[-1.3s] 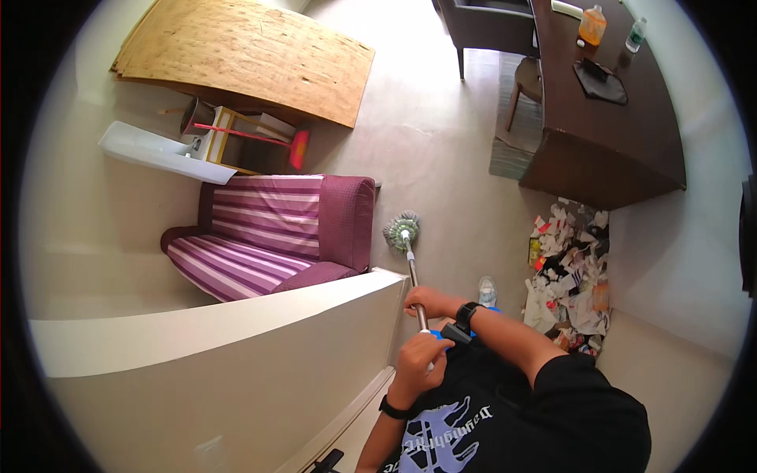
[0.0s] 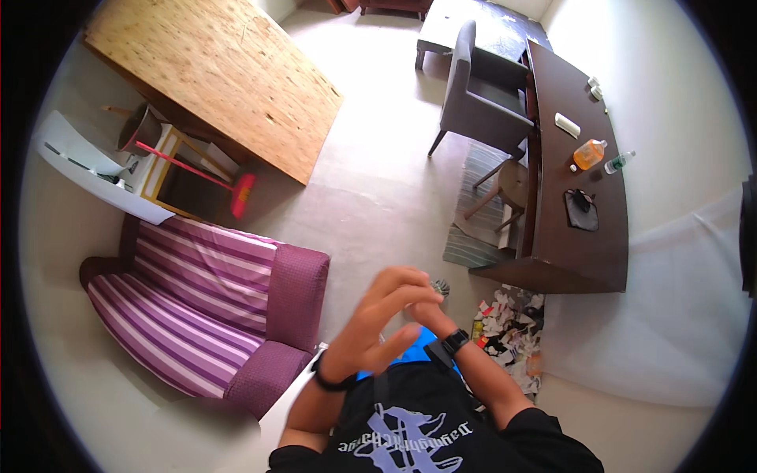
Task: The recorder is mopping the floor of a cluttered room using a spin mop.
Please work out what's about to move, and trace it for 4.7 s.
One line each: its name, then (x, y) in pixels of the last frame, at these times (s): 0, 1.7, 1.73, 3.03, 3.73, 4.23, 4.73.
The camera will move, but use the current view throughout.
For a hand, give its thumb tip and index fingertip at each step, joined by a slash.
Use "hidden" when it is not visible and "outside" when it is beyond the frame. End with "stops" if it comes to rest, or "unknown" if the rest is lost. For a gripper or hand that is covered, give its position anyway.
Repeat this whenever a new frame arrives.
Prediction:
spin mop with green and white head: (440, 287) (338, 167) (347, 170) (376, 122) (357, 38) (360, 14) (386, 3)
left hand: (419, 330)/(436, 301) (303, 176)/(295, 183) (303, 171)/(296, 181) (372, 65)/(384, 68) (357, 36)/(364, 32) (355, 17)/(357, 18) outside
right hand: (398, 292)/(396, 286) (328, 211)/(330, 211) (331, 210)/(333, 211) (371, 130)/(371, 124) (351, 65)/(355, 70) (354, 44)/(356, 42) (370, 29)/(370, 27)

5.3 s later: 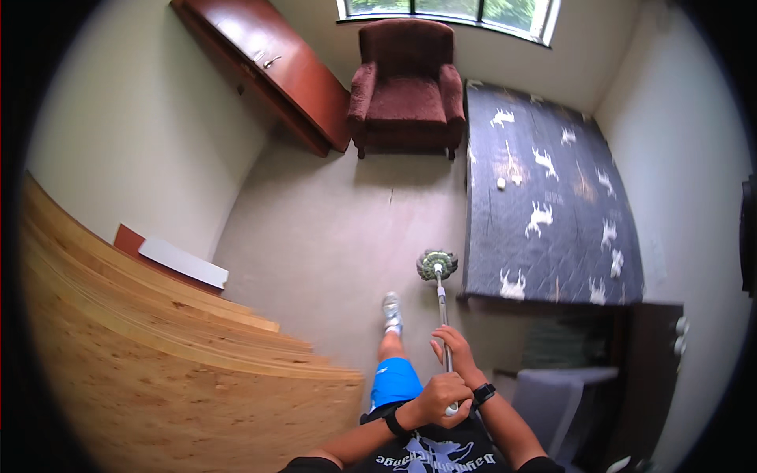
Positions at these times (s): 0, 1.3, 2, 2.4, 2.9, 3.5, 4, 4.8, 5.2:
spin mop with green and white head: (438, 267) (320, 132) (265, 119) (243, 154) (220, 227) (247, 265) (319, 358) (414, 409) outside
left hand: (468, 401)/(467, 401) (404, 97)/(404, 97) (336, 71)/(335, 73) (273, 92)/(272, 93) (232, 119)/(231, 121) (218, 203)/(214, 204) (244, 246)/(240, 249) (355, 380)/(339, 392) (386, 458)/(378, 462)
right hand: (432, 347)/(434, 337) (378, 137)/(370, 140) (319, 119)/(312, 121) (275, 137)/(269, 138) (255, 174)/(256, 179) (267, 226)/(277, 232) (310, 285)/(314, 286) (391, 349)/(390, 359) (414, 431)/(420, 435)

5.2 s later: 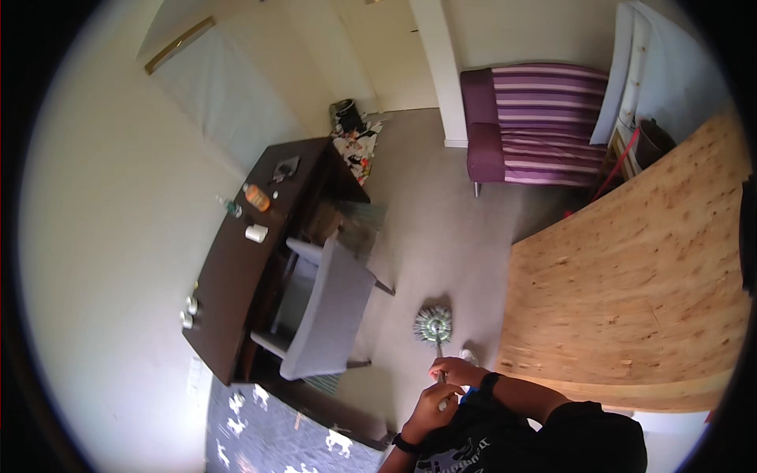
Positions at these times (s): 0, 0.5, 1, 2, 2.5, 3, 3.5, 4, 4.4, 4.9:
spin mop with green and white head: (434, 325) (445, 272) (393, 186) (381, 113) (369, 107) (364, 82) (392, 74) (423, 68) (421, 78) (379, 114)
left hand: (454, 398)/(462, 393) (436, 299)/(443, 295) (392, 193)/(400, 195) (392, 110)/(394, 109) (376, 96)/(380, 96) (361, 80)/(364, 76) (388, 59)/(392, 58) (388, 61)/(390, 61) (383, 69)/(383, 69) (382, 77)/(381, 78)
right hand: (437, 380)/(431, 374) (424, 318)/(425, 315) (403, 230)/(401, 224) (392, 138)/(392, 134) (383, 128)/(382, 128) (369, 102)/(371, 103) (398, 95)/(401, 95) (409, 87)/(412, 87) (404, 90)/(405, 92) (392, 106)/(394, 107)

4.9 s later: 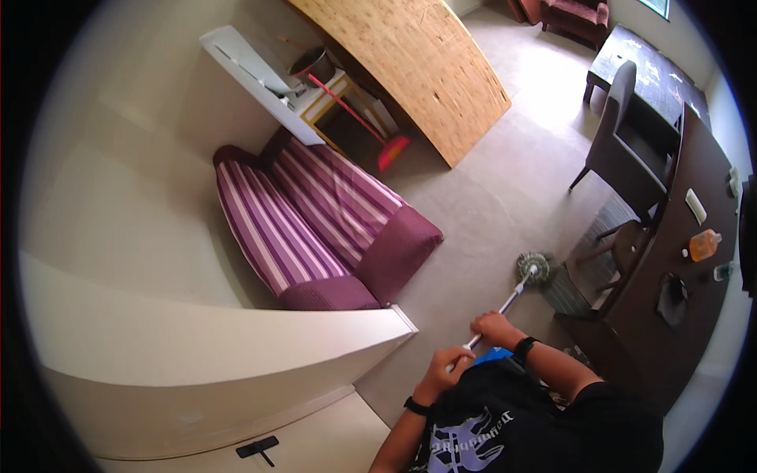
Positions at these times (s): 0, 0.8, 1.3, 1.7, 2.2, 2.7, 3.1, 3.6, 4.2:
spin mop with green and white head: (533, 270) (499, 206) (471, 189) (484, 179) (523, 101) (538, 87) (541, 52) (519, 48) (537, 21)
left hand: (467, 360)/(472, 357) (496, 272)/(500, 269) (489, 240)/(493, 239) (485, 170)/(488, 178) (517, 117)/(518, 122) (540, 82)/(540, 88) (554, 60)/(556, 63) (554, 31)/(554, 34) (559, 20)/(561, 21)
right hand: (478, 339)/(475, 336) (474, 273)/(470, 264) (475, 245)/(472, 238) (500, 234)/(502, 223) (505, 146)/(503, 141) (520, 116)/(520, 111) (543, 89)/(542, 82) (545, 71)/(543, 70) (549, 46)/(546, 45)

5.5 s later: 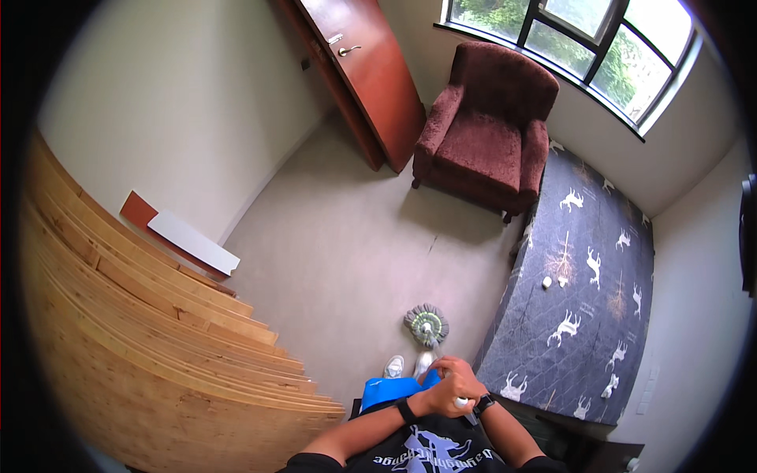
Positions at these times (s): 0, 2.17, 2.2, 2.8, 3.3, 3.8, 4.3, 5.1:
spin mop with green and white head: (426, 326) (292, 156) (290, 159) (322, 168) (309, 256) (322, 311) (339, 441) outside
left hand: (472, 405)/(471, 405) (370, 95)/(369, 97) (365, 94)/(364, 96) (327, 113)/(323, 113) (285, 165)/(280, 167) (270, 260)/(265, 262) (291, 373)/(284, 378) outside
right hand: (439, 373)/(433, 368) (341, 139)/(339, 138) (337, 140)/(334, 139) (341, 158)/(337, 159) (305, 212)/(302, 215) (309, 278)/(313, 287) (335, 381)/(341, 384) outside

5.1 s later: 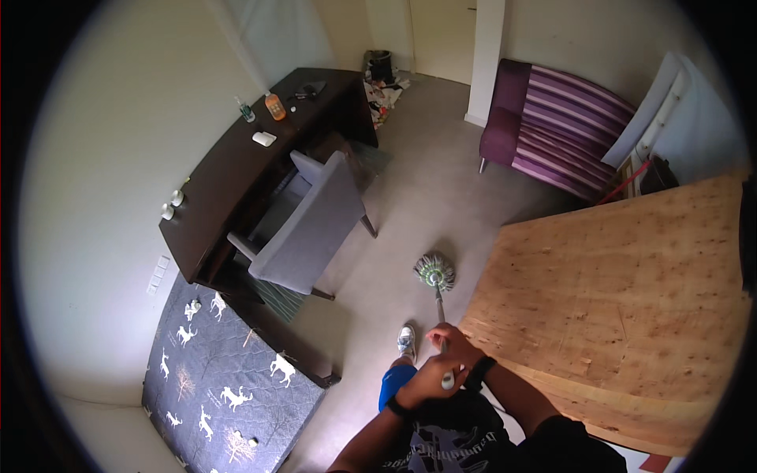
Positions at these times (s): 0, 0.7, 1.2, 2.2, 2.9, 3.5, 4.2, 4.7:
spin mop with green and white head: (435, 273) (434, 179) (457, 148) (441, 82) (459, 53) (470, 46) (479, 45) (490, 51)
left hand: (465, 374)/(470, 366) (441, 266)/(445, 264) (440, 165)/(443, 165) (452, 79)/(454, 77) (453, 48)/(453, 47) (454, 39)/(461, 40) (457, 26)/(461, 26) (473, 26)/(474, 27)
right hand: (433, 351)/(430, 339) (420, 253)/(421, 250) (421, 195)/(417, 190) (438, 110)/(437, 108) (444, 75)/(444, 73) (454, 68)/(454, 65) (453, 62)/(457, 60) (465, 54)/(468, 56)

